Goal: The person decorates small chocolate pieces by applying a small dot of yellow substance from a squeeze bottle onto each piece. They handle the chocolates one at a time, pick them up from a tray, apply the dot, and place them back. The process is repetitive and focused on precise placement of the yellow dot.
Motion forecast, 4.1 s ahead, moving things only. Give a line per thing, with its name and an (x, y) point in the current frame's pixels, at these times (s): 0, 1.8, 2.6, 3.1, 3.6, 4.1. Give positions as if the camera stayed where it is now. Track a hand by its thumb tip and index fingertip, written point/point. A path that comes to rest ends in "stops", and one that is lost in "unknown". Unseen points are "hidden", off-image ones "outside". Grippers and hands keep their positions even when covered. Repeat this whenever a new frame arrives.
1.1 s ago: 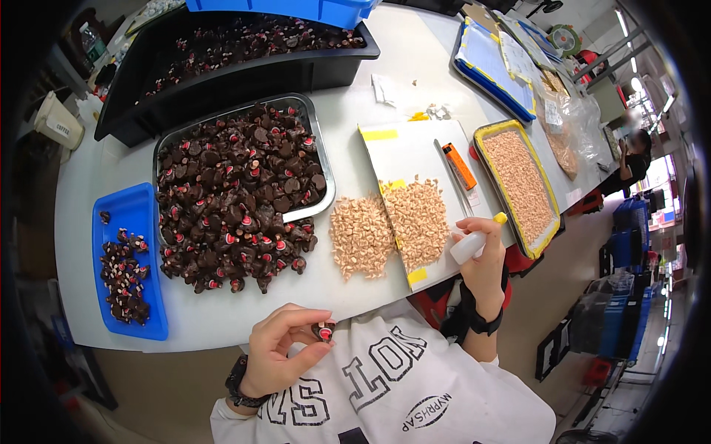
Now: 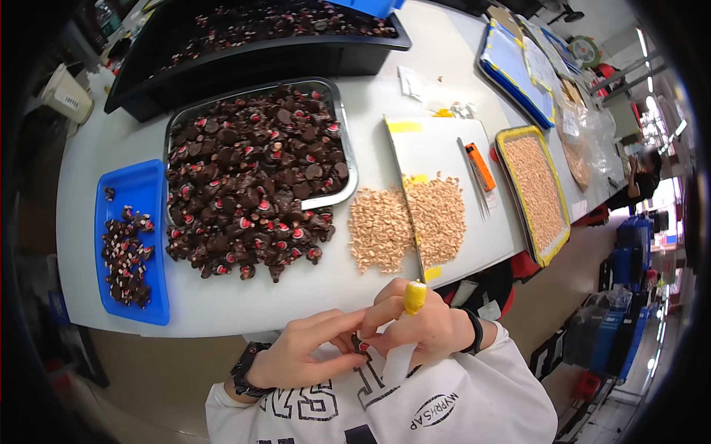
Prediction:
white squeeze bottle with yellow cap: (404, 339) (407, 307) (394, 308) (389, 326) (398, 316) (416, 337)
small brown chocolate piece with red label: (360, 344) (335, 317) (341, 318) (328, 312) (322, 325) (256, 315)
left hand: (358, 360)/(370, 313) (343, 334)/(336, 297) (344, 330)/(342, 299) (337, 327)/(324, 295) (324, 339)/(315, 303) (258, 325)/(243, 296)
right hand: (373, 351)/(382, 344) (375, 322)/(371, 314) (372, 326)/(362, 314) (355, 318)/(363, 314) (340, 325)/(355, 328) (376, 371)/(385, 331)

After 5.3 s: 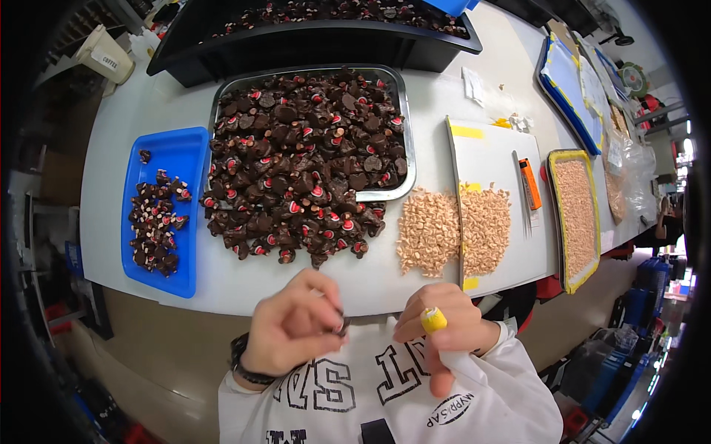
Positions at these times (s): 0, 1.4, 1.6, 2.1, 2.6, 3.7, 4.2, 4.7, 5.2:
white squeeze bottle with yellow cap: (449, 346) (442, 333) (443, 336) (436, 339) (473, 309) (425, 348) (541, 269) (506, 320) (439, 316)
small brown chocolate piece with red label: (338, 325) (365, 313) (364, 312) (360, 308) (366, 304) (371, 342) (367, 326) (384, 347) (383, 339)
left hand: (334, 339)/(331, 316) (362, 331)/(357, 318) (360, 330)/(355, 317) (357, 329)/(350, 313) (353, 329)/(358, 310) (359, 355)/(381, 329) (361, 348)/(375, 313) (375, 364)/(403, 329) (374, 355)/(394, 317)
right hand: (428, 394)/(411, 338) (461, 362)/(399, 322) (464, 367)/(400, 324) (452, 375)/(391, 331) (456, 306)/(455, 293) (404, 353)/(398, 349) (523, 260)/(539, 252) (457, 350)/(463, 344) (394, 336)/(394, 326)

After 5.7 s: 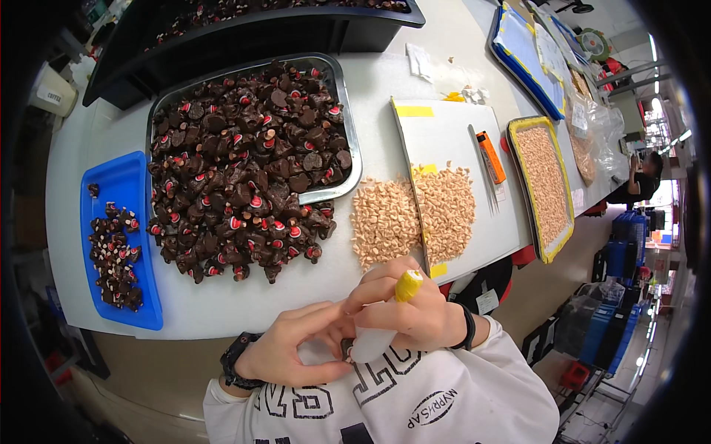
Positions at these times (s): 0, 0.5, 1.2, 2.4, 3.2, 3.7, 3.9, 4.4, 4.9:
white squeeze bottle with yellow cap: (383, 324) (426, 320) (400, 335) (430, 342) (418, 345) (424, 344) (431, 365) (423, 361) (412, 359)
small brown chocolate piece with red label: (348, 350) (346, 331) (350, 344) hidden hidden hidden hidden hidden hidden
small brown chocolate piece with red label: (197, 273) (197, 273) (197, 273) (197, 273) (202, 278) (215, 321) (243, 328) (324, 342) (322, 344)
left hand: (346, 368)/(361, 307) (350, 339)/(342, 323) (343, 353)/(341, 354) (173, 289)/(162, 267) (205, 289)/(201, 272) (226, 330)/(210, 322) (325, 371)/(326, 349) (331, 365)/(323, 312) (329, 365)/(327, 320)
right hand: (374, 327)/(358, 318) (365, 351)/(380, 351) (362, 362)/(373, 344) (371, 365)/(401, 342) (365, 365)/(386, 345) (383, 386)/(387, 349) (410, 411)/(392, 377) (445, 403)/(369, 354) (428, 382)/(358, 352)

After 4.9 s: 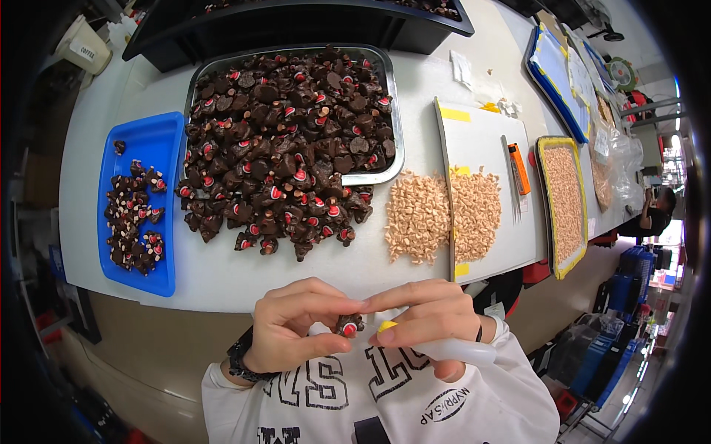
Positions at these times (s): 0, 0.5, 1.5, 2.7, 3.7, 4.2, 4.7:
white squeeze bottle with yellow cap: (440, 345) (440, 344) (442, 280) (466, 305) (431, 329) (418, 337) (509, 244)
small brown chocolate piece with red label: (349, 325) (344, 319) (343, 312) (372, 327) (368, 307) (369, 324) (368, 330)
left hand: (350, 349)/(355, 301) (344, 345)/(339, 298) (340, 334)/(343, 293) (362, 349)/(379, 295) (366, 316)/(362, 307) (362, 330)/(363, 327) (366, 337)/(367, 318)
right hand: (454, 369)/(386, 336) (455, 370)/(387, 333) (438, 277)/(434, 263) (431, 290)/(445, 294) (380, 327)/(415, 319) (381, 339)/(401, 330) (502, 237)/(513, 231)

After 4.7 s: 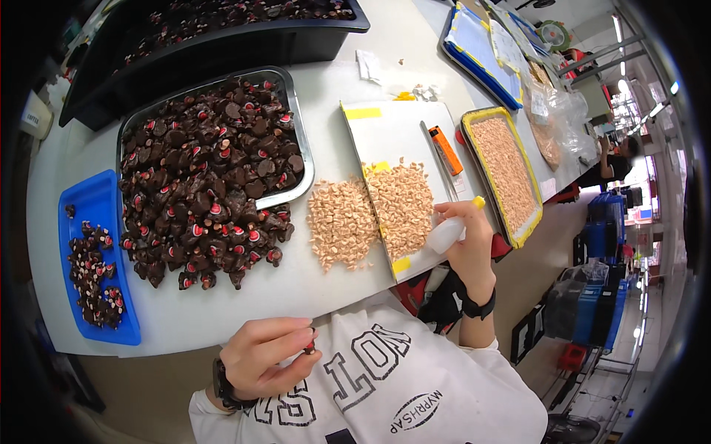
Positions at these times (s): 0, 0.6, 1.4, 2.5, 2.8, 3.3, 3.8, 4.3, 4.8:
white squeeze bottle with yellow cap: (452, 228) (451, 226) (384, 306) (375, 314) (408, 229) (380, 228) (380, 227) (410, 227) (424, 105)
small brown chocolate piece with red label: (309, 344) (312, 338) (327, 329) (308, 315) (307, 325) (304, 317) (301, 312) (298, 311) (228, 331)
left hand: (317, 350)/(307, 333) (322, 349)/(310, 322) (329, 349)/(324, 300) (311, 325)/(308, 303) (313, 332)/(311, 308) (312, 326)/(307, 300) (310, 322)/(304, 295) (308, 321)/(303, 291) (241, 344)/(219, 316)
right hand: (444, 222)/(452, 214) (436, 219)/(448, 211) (348, 322)/(341, 319) (351, 324)/(343, 314) (390, 227)/(394, 216) (374, 232)/(367, 213) (376, 227)/(365, 210) (388, 220)/(388, 202) (424, 113)/(419, 92)

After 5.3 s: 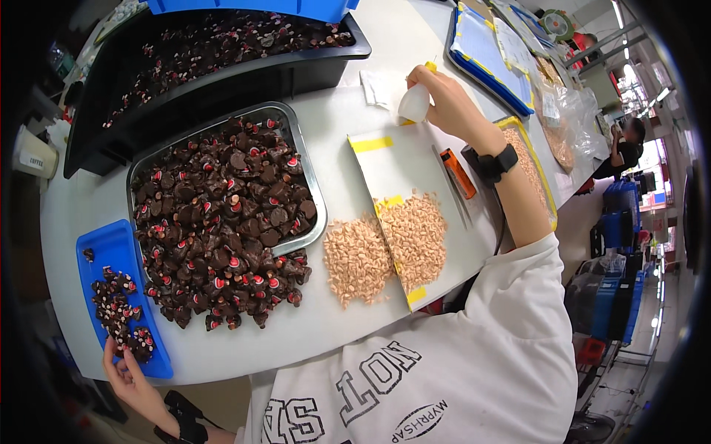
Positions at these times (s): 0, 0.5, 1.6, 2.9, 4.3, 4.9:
white squeeze bottle with yellow cap: (417, 98) (403, 369) (357, 371) (372, 363) (417, 348) (375, 335)
small brown chocolate piece with red label: (212, 321) (212, 322) (287, 350) (285, 354) (280, 350) (301, 350)
left hand: (125, 353)/(109, 338) (217, 334)/(201, 319) (306, 366)/(298, 337) (298, 376)/(285, 337) (298, 372)/(277, 339) (318, 370)/(307, 335)
right hand: (423, 102)/(416, 84) (355, 380)/(372, 380) (325, 378)/(325, 366) (395, 387)/(324, 357) (390, 377)/(377, 358) (366, 332)/(355, 328)

